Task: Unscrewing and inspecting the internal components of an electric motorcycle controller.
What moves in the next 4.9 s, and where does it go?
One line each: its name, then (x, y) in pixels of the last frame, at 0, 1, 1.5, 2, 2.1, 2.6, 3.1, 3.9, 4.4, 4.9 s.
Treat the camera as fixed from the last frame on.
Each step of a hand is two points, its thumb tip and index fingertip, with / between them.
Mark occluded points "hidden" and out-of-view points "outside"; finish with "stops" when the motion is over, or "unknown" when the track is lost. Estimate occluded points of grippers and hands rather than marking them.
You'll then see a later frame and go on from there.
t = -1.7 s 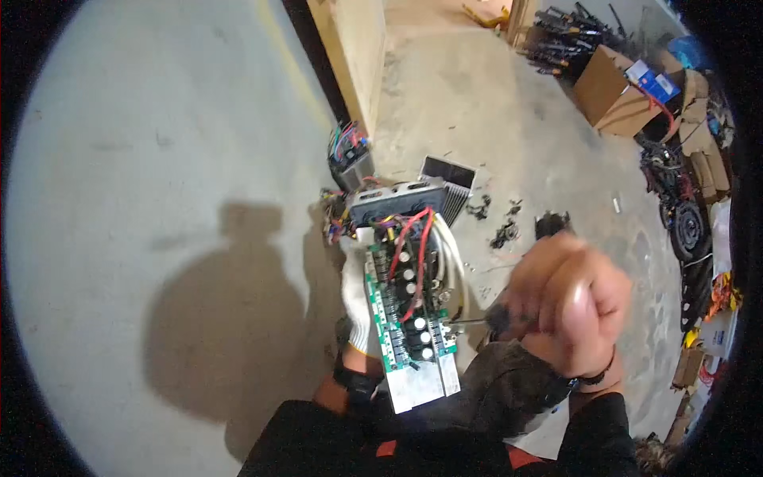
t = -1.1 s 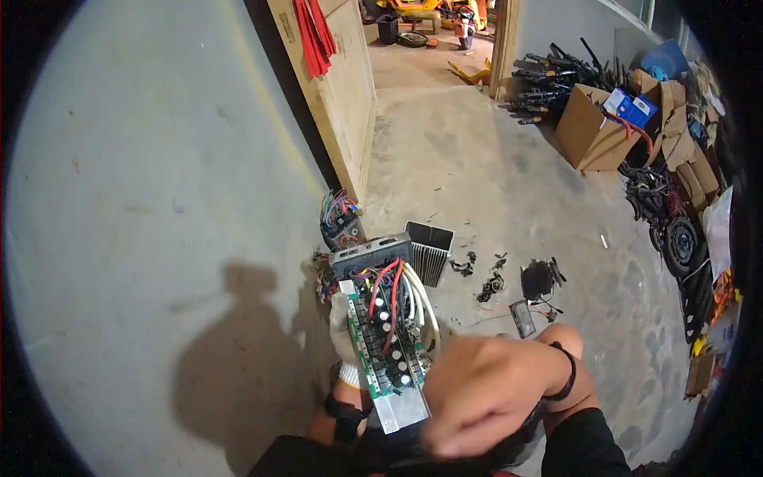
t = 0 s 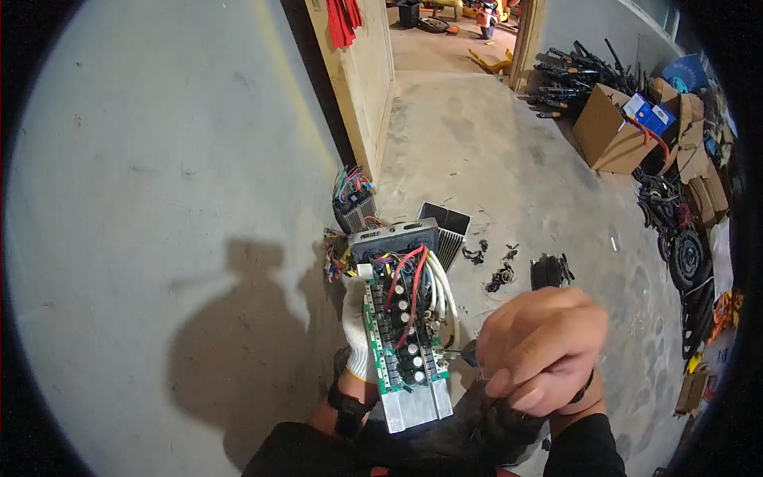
black and red screwdriver: (473, 353) (483, 329) (482, 335) (484, 328) (498, 316) (480, 326) (488, 327) (484, 324) (496, 306) (493, 324)
right hand: (496, 408)/(488, 383) (490, 336)/(506, 308) (501, 366)/(507, 330) (489, 363)/(489, 321) (502, 329)/(525, 296) (494, 339)/(504, 316) (489, 338)/(495, 303) (492, 366)/(491, 331) (496, 302)/(524, 282) (499, 339)/(505, 306)

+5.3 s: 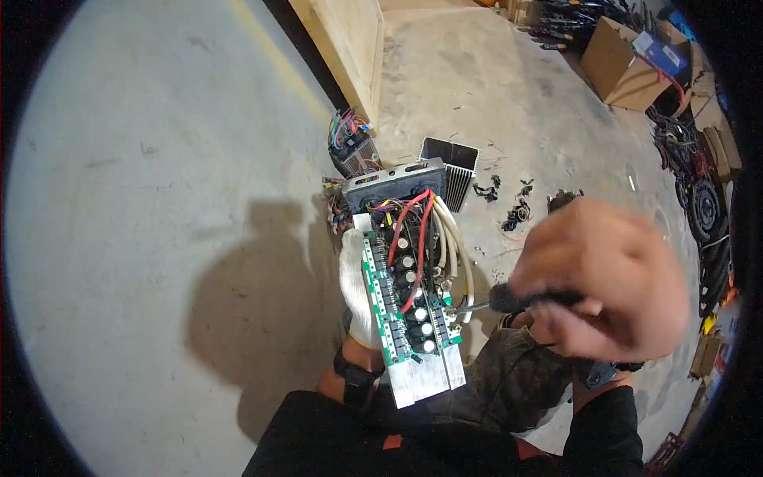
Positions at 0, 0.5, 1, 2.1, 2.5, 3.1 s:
black and red screwdriver: (513, 298) (524, 305) (533, 272) (523, 275) (528, 268) (530, 267)
right hand: (532, 322)/(533, 274) (541, 355)/(533, 300) (546, 298)/(548, 256) (530, 298)/(535, 237) (531, 300)/(541, 216) (555, 296)/(557, 211)

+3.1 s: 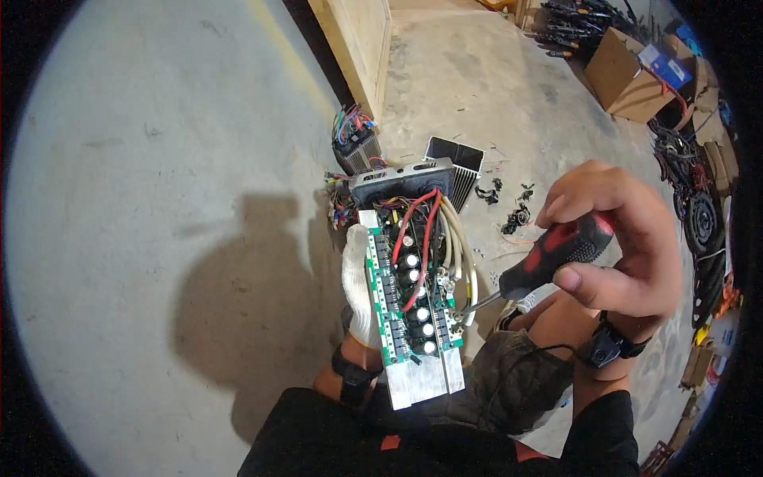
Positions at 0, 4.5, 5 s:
motor controller circuit board with wires: (410, 284) hidden (421, 296)
black and red screwdriver: (534, 270) (560, 269) (557, 272)
right hand: (558, 298)/(562, 217) (617, 190)/(588, 180) (596, 208)/(575, 192)

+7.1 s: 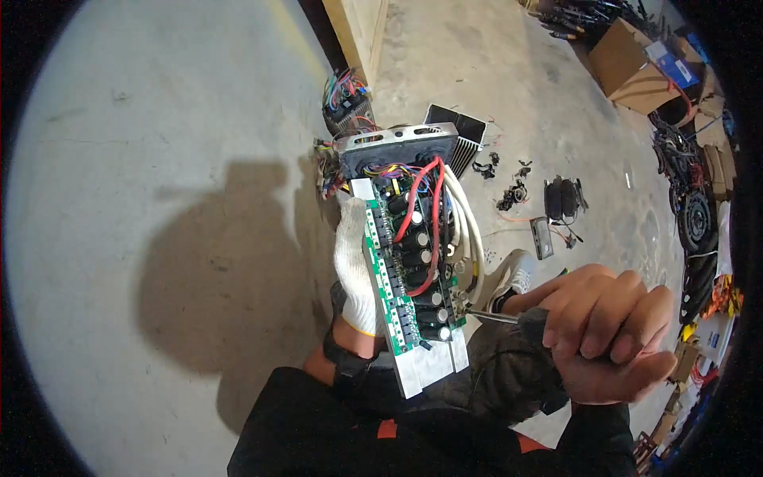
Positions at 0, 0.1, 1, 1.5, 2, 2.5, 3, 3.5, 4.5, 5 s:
motor controller circuit board with wires: (410, 260) (408, 260) (405, 248) (432, 259) (425, 241) (408, 239) (411, 236) (403, 237) (417, 238) (410, 239)
black and red screwdriver: (536, 323) (535, 321) (530, 317) (516, 341) (590, 300) (610, 244) (611, 234) (596, 228) (585, 266) (577, 272)
left hand: (345, 201)/(401, 180) (341, 202)/(396, 179) (327, 205)/(383, 180) (376, 185)/(424, 179) (360, 167)/(411, 141) (328, 178)/(384, 144) (340, 178)/(402, 143) (343, 178)/(394, 152) (343, 172)/(400, 145) (336, 178)/(393, 152)
right hand: (661, 371)/(622, 347) (666, 334)/(614, 344) (652, 357)/(597, 348) (613, 379)/(566, 351) (602, 313)/(588, 197) (685, 233)/(606, 90) (697, 146)/(596, 154) (664, 172)/(570, 134) (590, 271)/(623, 224) (586, 303)/(595, 219)

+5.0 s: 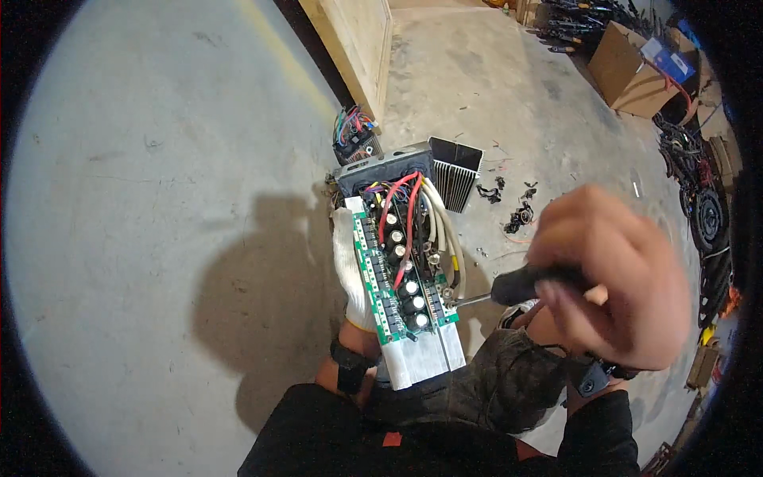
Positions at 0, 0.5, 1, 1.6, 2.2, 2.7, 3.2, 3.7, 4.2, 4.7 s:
motor controller circuit board with wires: (401, 265) (407, 264) (402, 265) (404, 264) (407, 263) (397, 266) (380, 350) (368, 346) (404, 260) (412, 259)
black and red screwdriver: (517, 286) (522, 280) (496, 297) (518, 304) (531, 282) (512, 273) (514, 270) (517, 267) (519, 264) (527, 287)
left hand: (337, 213)/(384, 190) (347, 207)/(396, 183) (341, 208)/(389, 184) (345, 205)/(390, 183) (349, 206)/(395, 181) (334, 209)/(385, 184) (328, 210)/(369, 182) (318, 215)/(355, 189) (343, 210)/(385, 183) (341, 211)/(398, 175)
right hand: (519, 314)/(543, 237) (535, 355)/(546, 243) (497, 329)/(515, 247) (529, 393)/(547, 310) (541, 288)/(541, 234) (520, 282)/(521, 231) (513, 285)/(525, 234) (498, 288)/(510, 257) (505, 242)/(508, 192) (515, 328)/(516, 243)

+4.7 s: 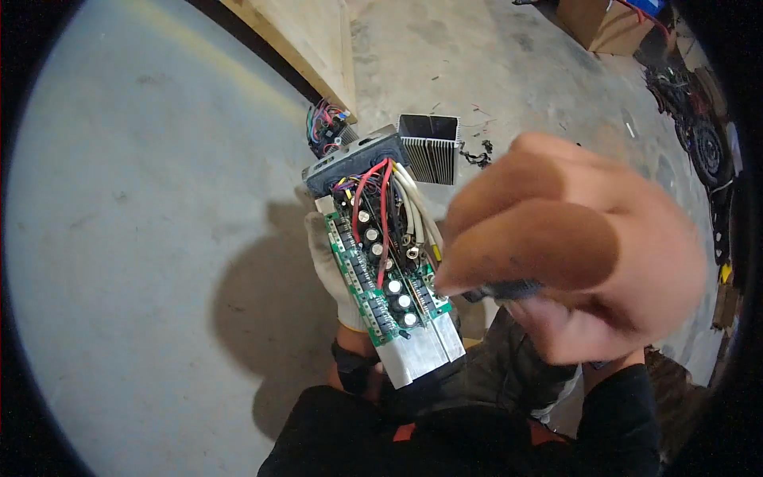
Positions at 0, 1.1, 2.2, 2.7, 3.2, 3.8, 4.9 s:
black and red screwdriver: (486, 290) hidden (481, 268) (477, 292) (487, 251) (481, 282) (563, 205)
left hand: (299, 224)/(347, 174) (309, 218)/(349, 180) (303, 221)/(337, 183) (300, 225)/(336, 188) (310, 215)/(350, 179) stops
right hand: (478, 339)/(465, 238) (462, 317)/(450, 248) (489, 307)/(495, 213) (500, 299)/(472, 245) (491, 260)/(473, 193) (505, 311)/(478, 248) (551, 85)/(541, 87)

